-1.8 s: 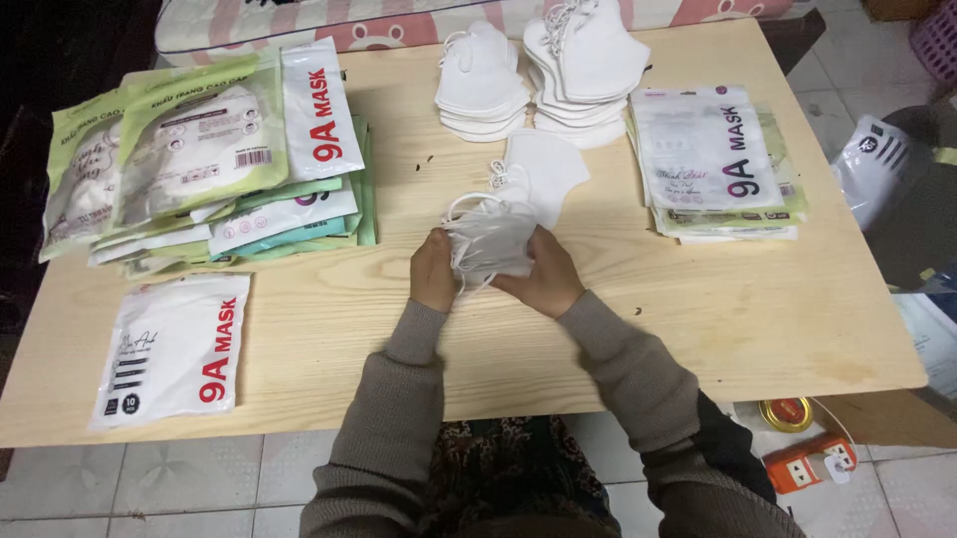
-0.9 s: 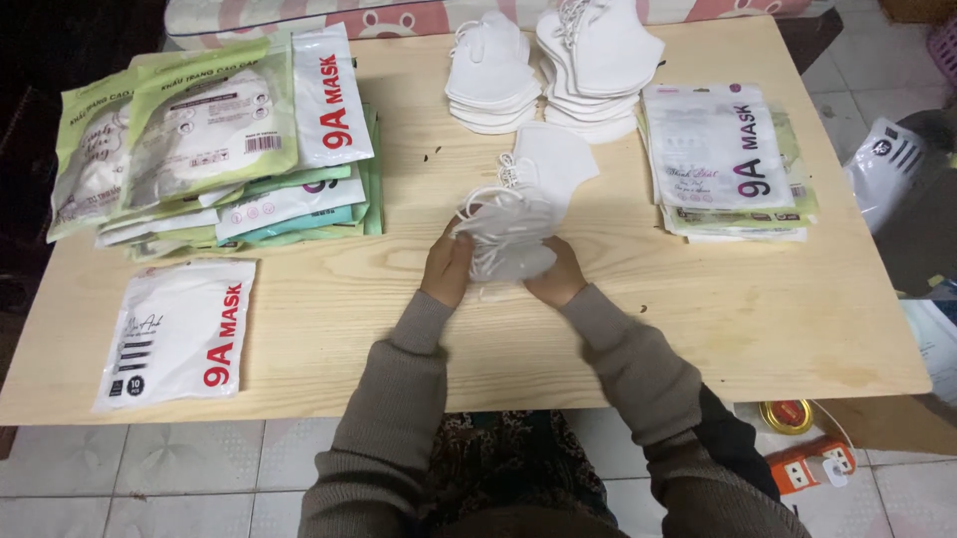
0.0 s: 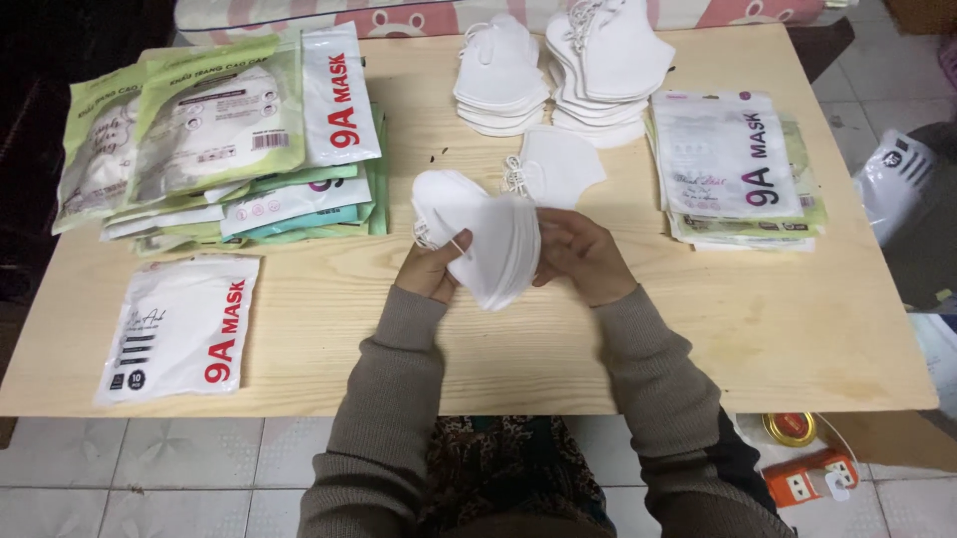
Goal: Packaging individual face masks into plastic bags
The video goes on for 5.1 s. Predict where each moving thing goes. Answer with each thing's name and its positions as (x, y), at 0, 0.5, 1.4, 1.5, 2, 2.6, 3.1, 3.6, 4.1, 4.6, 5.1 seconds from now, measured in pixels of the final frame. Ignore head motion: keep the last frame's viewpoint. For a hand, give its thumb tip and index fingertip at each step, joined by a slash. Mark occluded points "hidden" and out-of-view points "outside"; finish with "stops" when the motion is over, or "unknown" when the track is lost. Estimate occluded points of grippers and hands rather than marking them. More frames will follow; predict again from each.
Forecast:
right hand: (545, 252)/(537, 208) (546, 252)/(539, 210) (543, 257)/(537, 234) (539, 252)/(539, 215) (534, 266)/(535, 229) (535, 259)/(536, 222) (543, 247)/(541, 204) (538, 260)/(539, 223) (543, 245)/(540, 211) (539, 249)/(542, 204) (537, 252)/(537, 217)

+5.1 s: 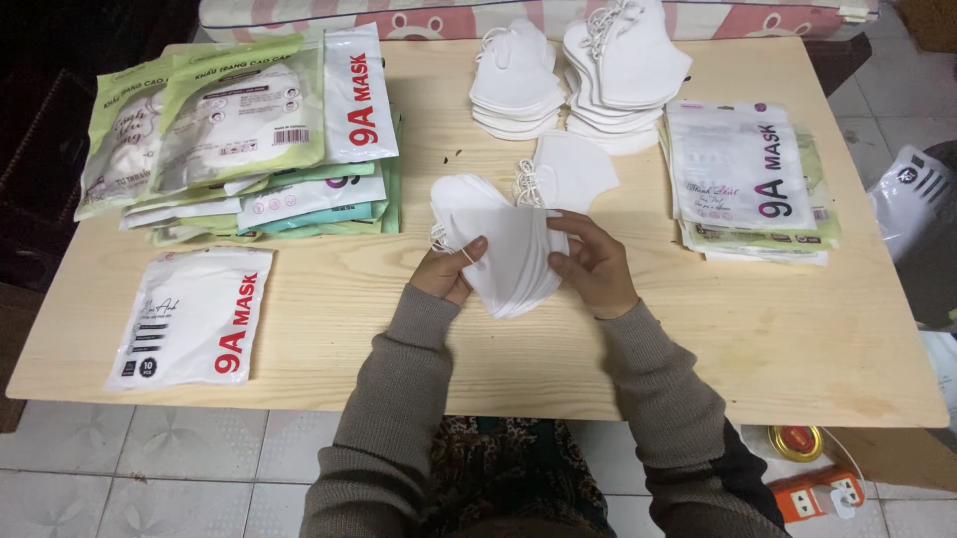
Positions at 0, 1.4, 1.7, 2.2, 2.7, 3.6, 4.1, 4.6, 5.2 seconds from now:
bunch of white face masks: (501, 245) (505, 246) (511, 250) (541, 252) (551, 281) (505, 222) (499, 218) (367, 301) (616, 300)
white and purple 9A mask bag: (737, 166) (737, 166) (737, 166) (737, 166) (737, 166) (733, 166) (734, 172) (528, 300) (500, 299)
left hand: (488, 242)/(486, 213) (494, 241)/(491, 216) (509, 257)/(496, 222) (525, 273)/(524, 240) (527, 285)/(530, 255) (515, 260)/(515, 244) (514, 255)/(513, 241) (412, 328)/(412, 329) (544, 385)/(527, 329)
right hand: (551, 256)/(553, 222) (556, 249)/(560, 203) (552, 265)/(552, 228) (553, 285)/(553, 231) (543, 293)/(549, 238) (713, 237)/(713, 229) (709, 234)/(698, 192) (471, 299)/(465, 249) (615, 318)/(639, 289)

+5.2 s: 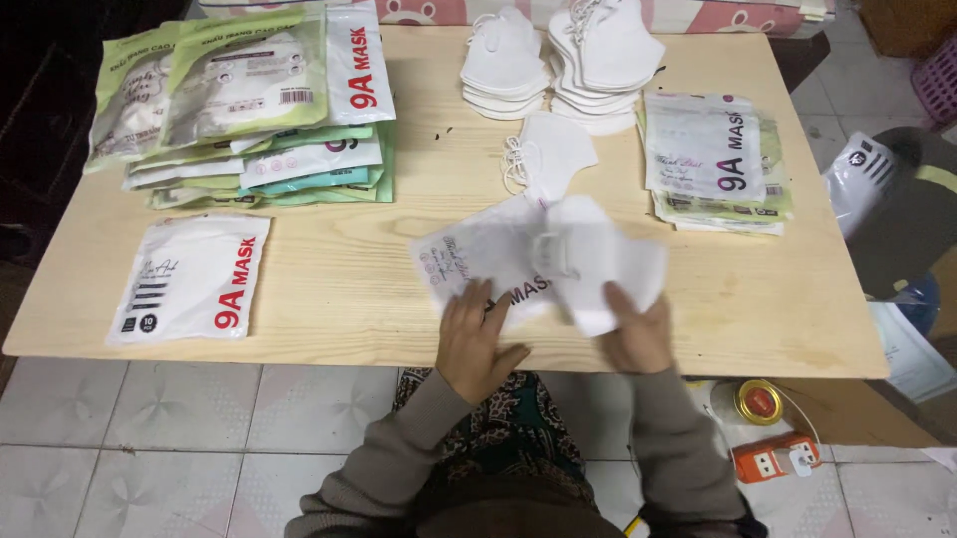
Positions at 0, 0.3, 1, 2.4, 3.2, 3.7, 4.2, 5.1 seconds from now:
bunch of white face masks: (595, 262) (646, 273) (645, 276) (542, 406) (546, 342) (544, 333) (537, 327) (486, 321)
white and purple 9A mask bag: (486, 265) (473, 276) (464, 297) (463, 285) (441, 297) (438, 292) (441, 293) (451, 314)
left hand: (527, 345)/(511, 291) (462, 348)/(468, 321) (534, 376)/(532, 320) (467, 330)/(472, 302) (481, 321)/(484, 295) (485, 324)/(486, 292) (487, 322)/(490, 290) (519, 342)/(528, 308)
right hand: (594, 277)/(616, 252) (653, 288)/(668, 268) (653, 290)/(667, 269) (553, 381)/(494, 343) (576, 333)/(557, 295) (568, 333)/(560, 301) (555, 320)/(551, 292) (518, 351)/(509, 337)

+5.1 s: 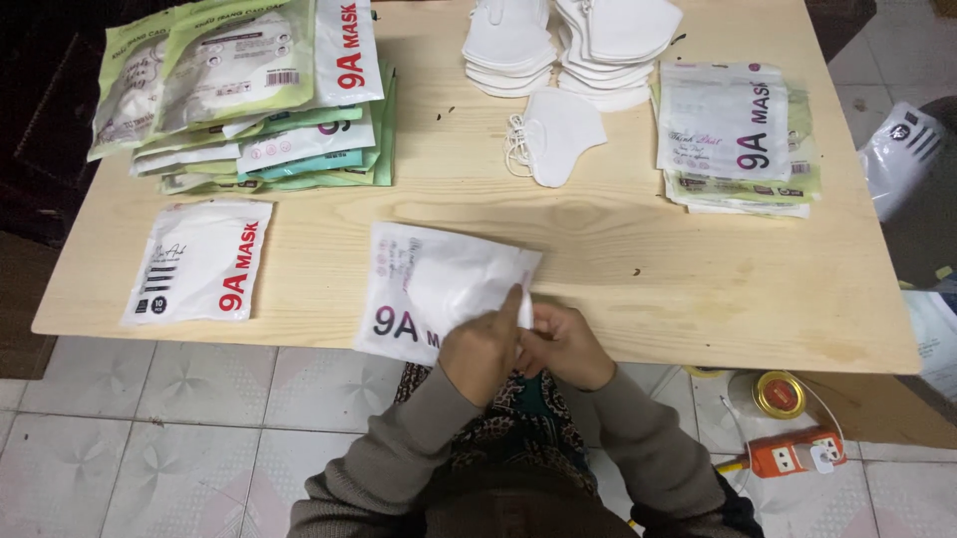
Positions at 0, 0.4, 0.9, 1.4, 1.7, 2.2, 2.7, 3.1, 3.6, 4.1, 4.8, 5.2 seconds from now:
white and purple 9A mask bag: (447, 294) (471, 302) (516, 333) (525, 306) (524, 308) (525, 306) (484, 284) (495, 293) (490, 288) (482, 281) (242, 290) (188, 267)
left hand: (513, 323)/(522, 288) (565, 359)/(555, 334) (512, 279)/(504, 257) (520, 278)/(518, 253) (503, 279)/(500, 255) (476, 337)/(433, 290) (553, 331)/(562, 321) (495, 276)/(491, 256) (456, 286)/(433, 250) (467, 358)/(472, 310) (205, 345)/(206, 319) (182, 325)/(172, 290)
right hand: (516, 332)/(508, 318) (523, 318)/(522, 305) (575, 221)/(574, 200) (519, 277)/(506, 264) (575, 287)/(556, 264) (581, 287)/(571, 267) (599, 282)/(595, 267) (489, 271)/(483, 247) (530, 281)/(537, 250) (540, 298)/(548, 266) (547, 300)/(545, 278) (548, 300)/(546, 280)

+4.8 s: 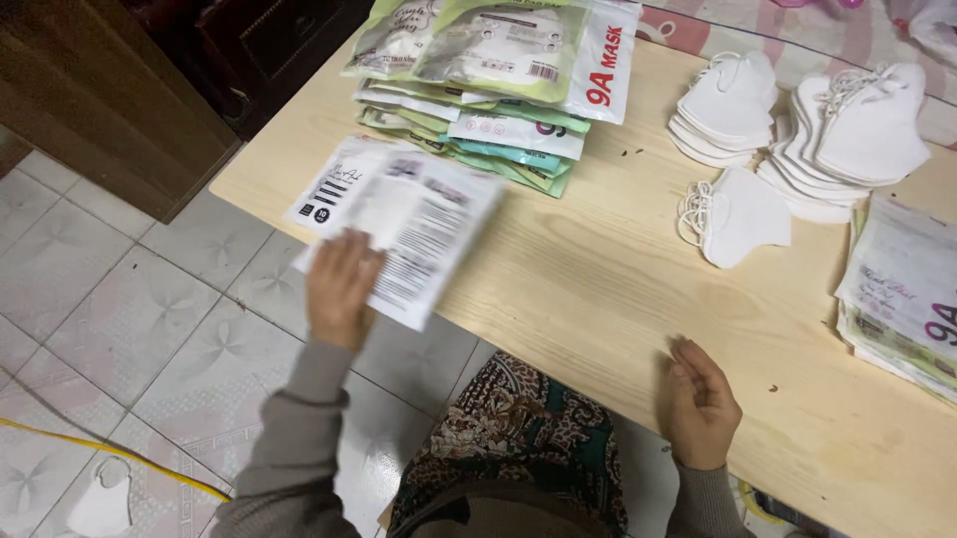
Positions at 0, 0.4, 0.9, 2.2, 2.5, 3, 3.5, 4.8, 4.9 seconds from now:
white and purple 9A mask bag: (407, 235) (355, 190) (371, 187) (365, 181) stops
white folded face mask: (743, 215) (743, 215) (743, 215) (741, 213) (734, 216) (650, 285) (652, 295) hidden hidden
white folded face mask: hidden hidden hidden hidden hidden (760, 198) (747, 211) (669, 274) (668, 276)
left hand: (364, 269)/(382, 248) (331, 239)/(344, 207) (306, 261)/(346, 195) (639, 226)/(646, 212) (639, 227)/(648, 217) (647, 218)/(642, 191) (655, 240)/(663, 233) (651, 227)/(668, 229) (652, 235)/(666, 231)
right hand: (677, 372)/(684, 349) (676, 372)/(681, 352) (670, 371)/(669, 352) (772, 222)/(798, 201) (780, 223)/(785, 219) (679, 249)/(679, 239) (755, 223)/(804, 215) (671, 254)/(685, 238) (667, 253)/(685, 239)

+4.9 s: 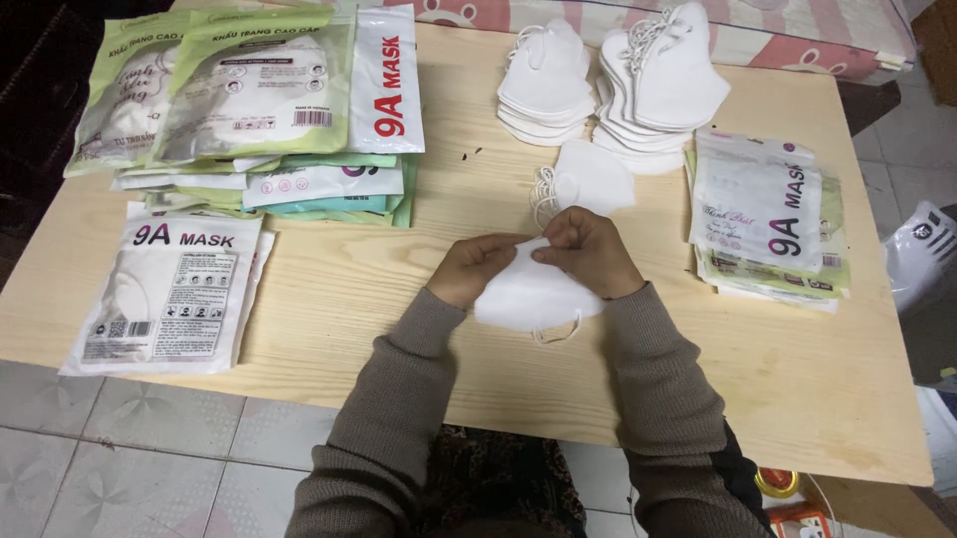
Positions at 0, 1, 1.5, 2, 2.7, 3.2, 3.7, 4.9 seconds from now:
white folded face mask: (591, 178) (597, 181) (541, 278) (526, 284) (537, 291) (528, 283) (529, 283) (500, 275)
white folded face mask: hidden hidden (594, 178) (594, 178) (594, 178) (594, 178) (594, 178) (564, 263)
left hand: (513, 246)/(526, 236) (512, 245)/(520, 235) (502, 238)/(513, 229) (505, 234)/(519, 233) (502, 236)/(514, 233) (501, 228)/(520, 228) (516, 242)/(513, 216) (500, 232)/(515, 226)
right hand: (534, 257)/(546, 238) (636, 181)/(645, 173) (557, 244)/(563, 225) (525, 249)/(527, 230) (538, 259)/(542, 243) (530, 242)/(547, 233) (531, 240)/(540, 221) (579, 237)/(584, 218)

